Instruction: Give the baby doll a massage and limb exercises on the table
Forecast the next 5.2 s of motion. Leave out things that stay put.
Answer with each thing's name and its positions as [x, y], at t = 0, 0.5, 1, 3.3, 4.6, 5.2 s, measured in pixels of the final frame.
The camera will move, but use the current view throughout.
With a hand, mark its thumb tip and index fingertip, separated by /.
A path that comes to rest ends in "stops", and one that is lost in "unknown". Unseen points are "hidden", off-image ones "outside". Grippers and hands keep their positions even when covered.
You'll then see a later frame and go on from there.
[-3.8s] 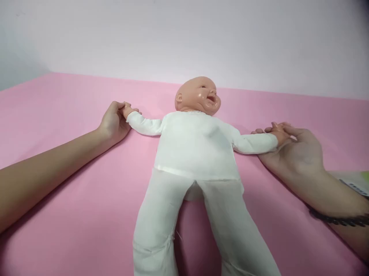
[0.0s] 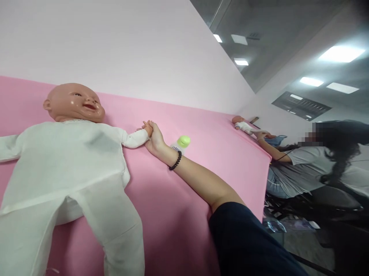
baby doll with white cloth body: [68, 167] [71, 167] [89, 167] [84, 157] [86, 159] [79, 164]
right hand: [148, 122]/[147, 122] [148, 122]/[148, 123] [147, 123]/[148, 124] [147, 127]/[150, 126] [120, 117]/[111, 124] [133, 139]/[120, 124]

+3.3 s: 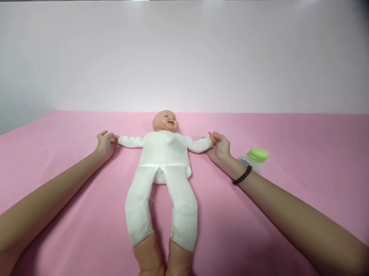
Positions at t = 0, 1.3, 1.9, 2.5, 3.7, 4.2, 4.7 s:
right hand: [212, 136]/[215, 135] [189, 127]/[183, 132] [197, 143]/[189, 132] [202, 162]/[191, 169] [194, 126]/[191, 127] [194, 130]/[194, 129] [199, 130]/[192, 126]

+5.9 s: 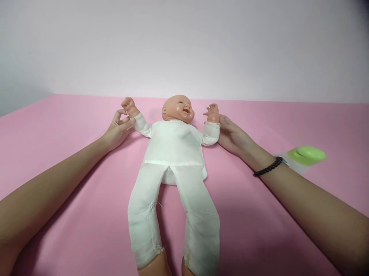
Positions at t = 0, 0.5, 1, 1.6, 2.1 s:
left hand: [136, 122]/[130, 115] [137, 119]/[141, 116] [134, 117]/[127, 106] [140, 152]/[142, 145] [140, 137]/[142, 127]
right hand: [218, 118]/[215, 116] [214, 117]/[207, 118] unknown

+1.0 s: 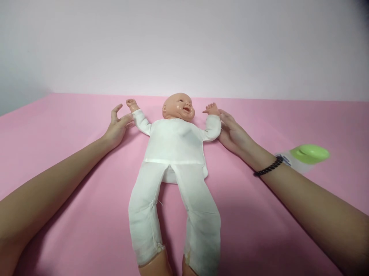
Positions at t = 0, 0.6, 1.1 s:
left hand: [134, 116]/[127, 105] [141, 151]/[143, 144] [140, 136]/[142, 125]

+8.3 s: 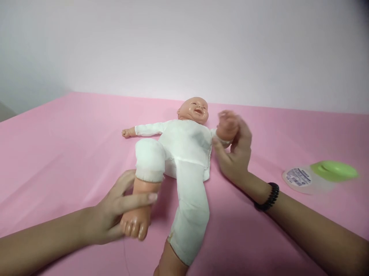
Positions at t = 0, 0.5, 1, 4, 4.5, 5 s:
baby doll with white cloth body: [185, 146] [172, 148] [184, 150] [184, 151] [188, 149] [188, 148]
left hand: [144, 217]/[154, 196] [139, 186]/[144, 164] [144, 245]/[175, 229] [148, 208]/[152, 168] outside/[168, 234] [143, 254]/[157, 197]
right hand: [213, 140]/[237, 115] [195, 159]/[184, 159] [211, 143]/[222, 129] [207, 148]/[208, 138] [239, 127]/[240, 127] unknown

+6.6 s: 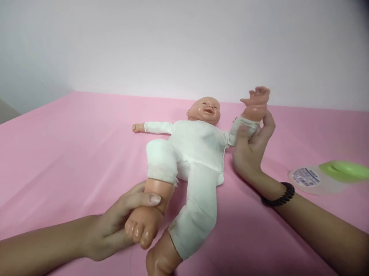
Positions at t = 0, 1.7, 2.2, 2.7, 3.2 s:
left hand: [144, 238]/[161, 197] [133, 204]/[148, 179] [142, 205]/[153, 176] outside/[178, 251] [132, 199]/[147, 178]
right hand: [238, 131]/[258, 110] [221, 138]/[239, 115] [212, 147]/[210, 133] unknown

